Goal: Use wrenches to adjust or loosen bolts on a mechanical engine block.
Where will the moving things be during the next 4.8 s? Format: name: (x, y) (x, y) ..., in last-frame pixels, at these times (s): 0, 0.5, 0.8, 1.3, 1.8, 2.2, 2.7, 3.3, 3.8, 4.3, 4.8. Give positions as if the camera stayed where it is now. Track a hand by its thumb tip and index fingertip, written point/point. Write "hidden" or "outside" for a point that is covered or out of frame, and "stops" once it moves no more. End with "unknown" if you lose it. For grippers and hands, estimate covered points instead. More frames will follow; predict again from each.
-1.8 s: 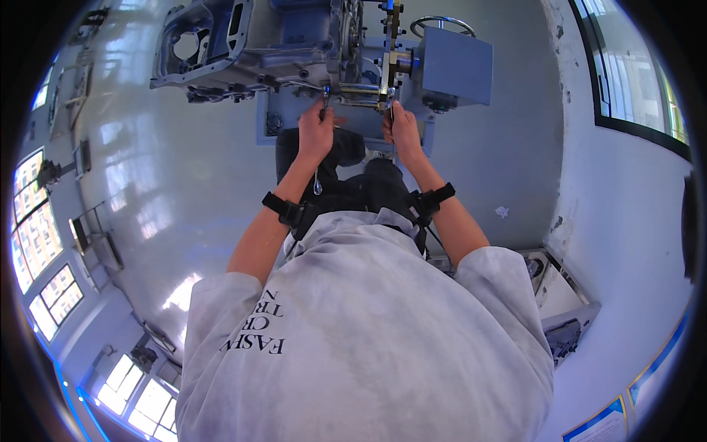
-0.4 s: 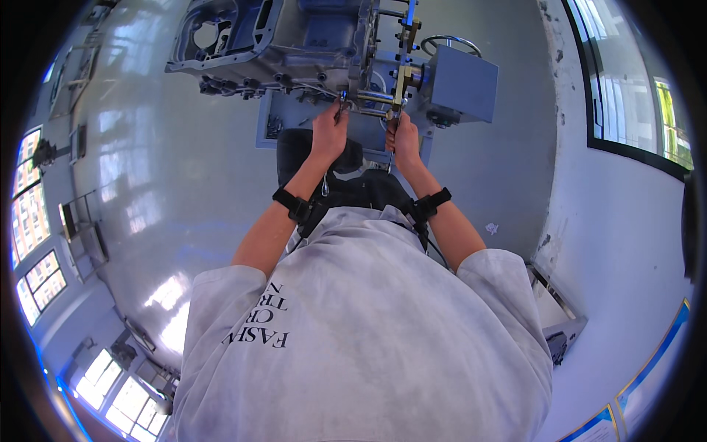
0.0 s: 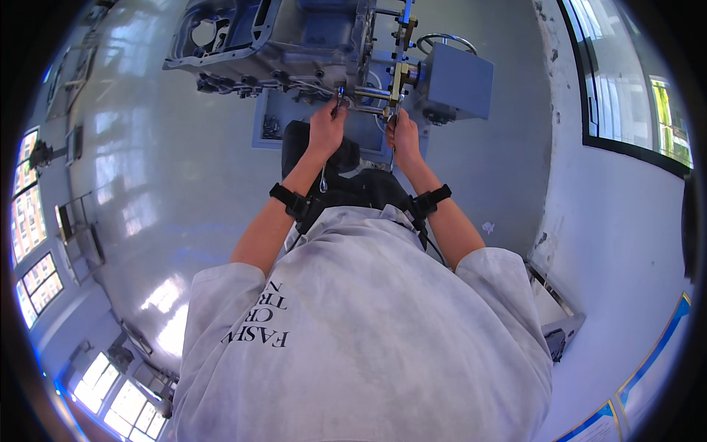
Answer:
large silver combination wrench: (330, 133) (331, 129) (333, 131) (337, 131) (338, 132) (339, 130) (339, 130) (341, 131) (336, 136) (342, 132) (348, 127)
slim silver combination wrench: (393, 135) (397, 131) (395, 133) (400, 144) (399, 140) (401, 140) (403, 142) (407, 140) (405, 127) (407, 126) (413, 139)
right hand: (403, 106)/(397, 125) (403, 107)/(397, 125) (401, 107)/(399, 124) (401, 113)/(400, 127) (401, 114)/(401, 127) (403, 114)/(402, 127) (404, 117)/(403, 130) (409, 110)/(404, 127) (407, 100)/(401, 119) (412, 97)/(402, 113) (414, 113)/(412, 127)

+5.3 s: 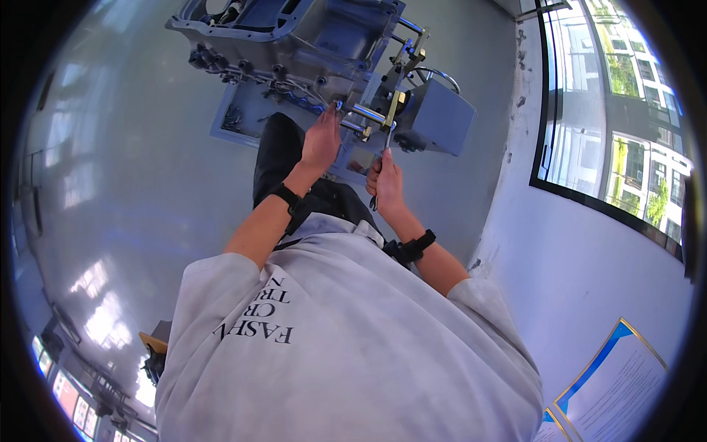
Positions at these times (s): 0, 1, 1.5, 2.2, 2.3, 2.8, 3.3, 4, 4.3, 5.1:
large silver combination wrench: (326, 138) (318, 142) (319, 139) (328, 134) (326, 137) (321, 130) (317, 124) (324, 118) (326, 123) (337, 130)
slim silver combination wrench: (382, 166) (377, 153) (376, 150) (383, 151) (376, 158) (367, 151) (360, 147) (373, 138) (376, 150) (388, 170)
left hand: (339, 118)/(335, 102) (330, 120)/(329, 107) (329, 118)/(329, 110) (338, 120)/(336, 107) (337, 125)/(334, 112) (331, 117)/(324, 118) (326, 117)/(319, 121) (335, 107)/(329, 113) (337, 112)/(331, 116) (347, 121)/(343, 123)
right hand: (390, 148)/(380, 169) (389, 134)/(378, 145) (385, 129)/(371, 142) (391, 132)/(379, 138) (385, 140)/(373, 142) (367, 132)/(366, 140) (361, 131)/(360, 136) (375, 132)/(369, 143) (371, 148)/(366, 164) (378, 171)/(385, 181)

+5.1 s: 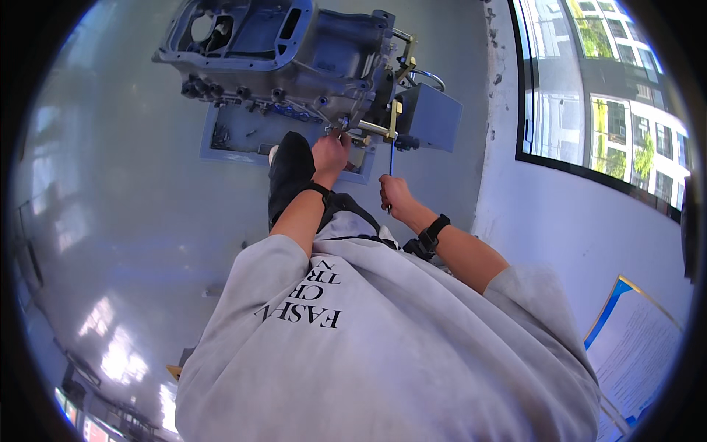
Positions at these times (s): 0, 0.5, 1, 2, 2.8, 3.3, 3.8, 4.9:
large silver combination wrench: (337, 141) (341, 146) (282, 138) (406, 172) (458, 95) (450, 20) outside (351, 10)
slim silver combination wrench: (391, 175) (398, 181) (398, 188) hidden (479, 23) outside outside (427, 37)
left hand: (345, 132)/(341, 133) (350, 138)/(344, 142) (294, 123)/(294, 133) (412, 171)/(404, 173) (454, 87)/(449, 83) (435, 16)/(436, 11) outside (419, 32)/(416, 53)
right hand: (382, 176)/(390, 185) (387, 185)/(400, 192) (391, 193)/(392, 210) (488, 203)/(488, 215) (480, 22)/(486, 32) outside outside (353, 14)/(348, 14)

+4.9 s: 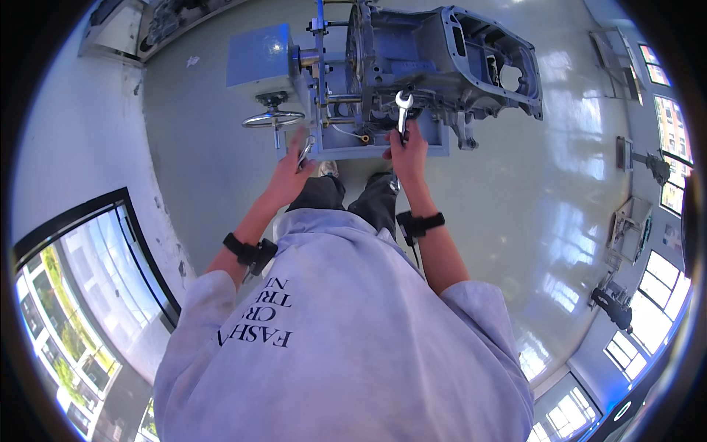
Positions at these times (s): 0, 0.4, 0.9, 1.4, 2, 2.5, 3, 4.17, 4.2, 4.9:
large silver combination wrench: (400, 138) (402, 151) (374, 139) (374, 139) (379, 144) (371, 138) (371, 139) (394, 193) (394, 194) (386, 152)
slim silver combination wrench: (302, 160) (270, 166) (292, 145) (308, 140) (319, 137) (312, 134) (305, 138) (308, 145) (307, 146) (302, 144)
left hand: (313, 158)/(306, 127) (283, 152)/(277, 138) (300, 126)/(296, 106) (315, 126)/(312, 103) (319, 126)/(315, 103) (316, 129)/(313, 101) (316, 123)/(316, 100) (317, 127)/(315, 105) (316, 127)/(315, 105) (314, 128)/(308, 105)
right hand: (396, 133)/(399, 133) (392, 136)/(400, 140) (371, 112)/(374, 109) (371, 111)/(370, 111) (371, 114)/(370, 114) (366, 119)/(367, 110) (368, 118)/(369, 110) (400, 208)/(402, 200) (400, 209)/(401, 201) (394, 172)/(384, 185)

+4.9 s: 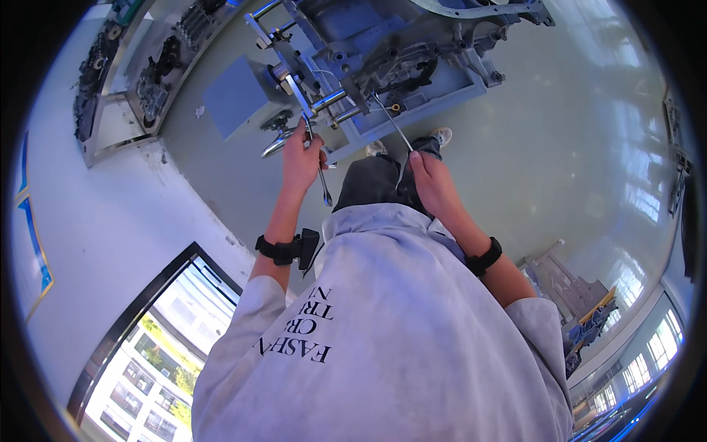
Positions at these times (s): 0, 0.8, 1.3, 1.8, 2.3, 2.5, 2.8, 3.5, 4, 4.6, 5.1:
large silver combination wrench: (400, 133) (383, 130) (378, 125) (380, 122) (381, 123) (378, 121) (381, 119) (396, 121) stops
slim silver combination wrench: (317, 158) (317, 158) (316, 159) (285, 142) (322, 155) (318, 144) (300, 127) (325, 164) (329, 150) (322, 127) (280, 117)
left hand: (320, 138)/(305, 118) (319, 140)/(306, 116) (318, 139)/(308, 116) (296, 119)/(304, 116) (321, 134)/(320, 125) (322, 126)/(322, 116) (311, 111)/(313, 95) (320, 134)/(320, 125) (327, 127)/(331, 115) (331, 119)/(319, 105) (289, 106)/(287, 100)
right hand: (416, 151)/(414, 166) (396, 152)/(398, 166) (390, 144)/(393, 155) (391, 141)/(394, 151) (390, 139)/(393, 151) (389, 138)/(393, 151) (391, 137)/(395, 150) (399, 133)/(402, 147) (395, 134)/(396, 148) (393, 140)/(398, 151) (399, 137)/(406, 149)

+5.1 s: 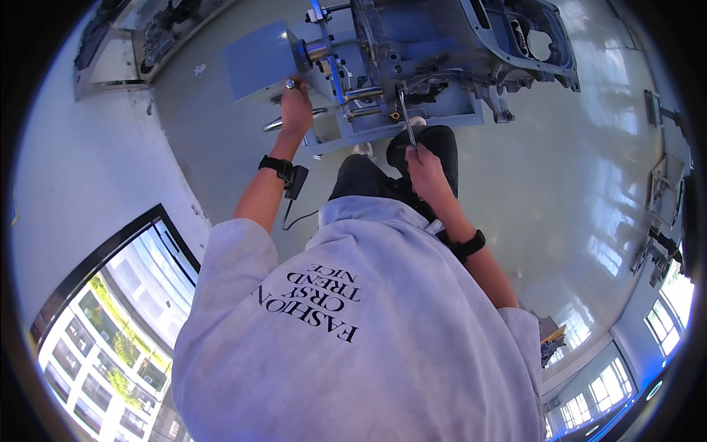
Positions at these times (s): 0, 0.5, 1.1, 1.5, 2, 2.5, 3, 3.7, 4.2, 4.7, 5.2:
slim silver combination wrench: (295, 93) (336, 129) (344, 122) (330, 97) (307, 90) (340, 134) (346, 127) (320, 110) (330, 126) (341, 136) (338, 121)
left hand: (308, 85)/(307, 78) (342, 126)/(334, 103) (349, 117)/(337, 97) (333, 92)/(336, 81) (314, 91)/(312, 87) (345, 138)/(336, 113) (354, 136)/(341, 110) (330, 108)/(332, 105) (339, 138)/(338, 134) (348, 144)/(345, 138) (344, 126)/(341, 112)

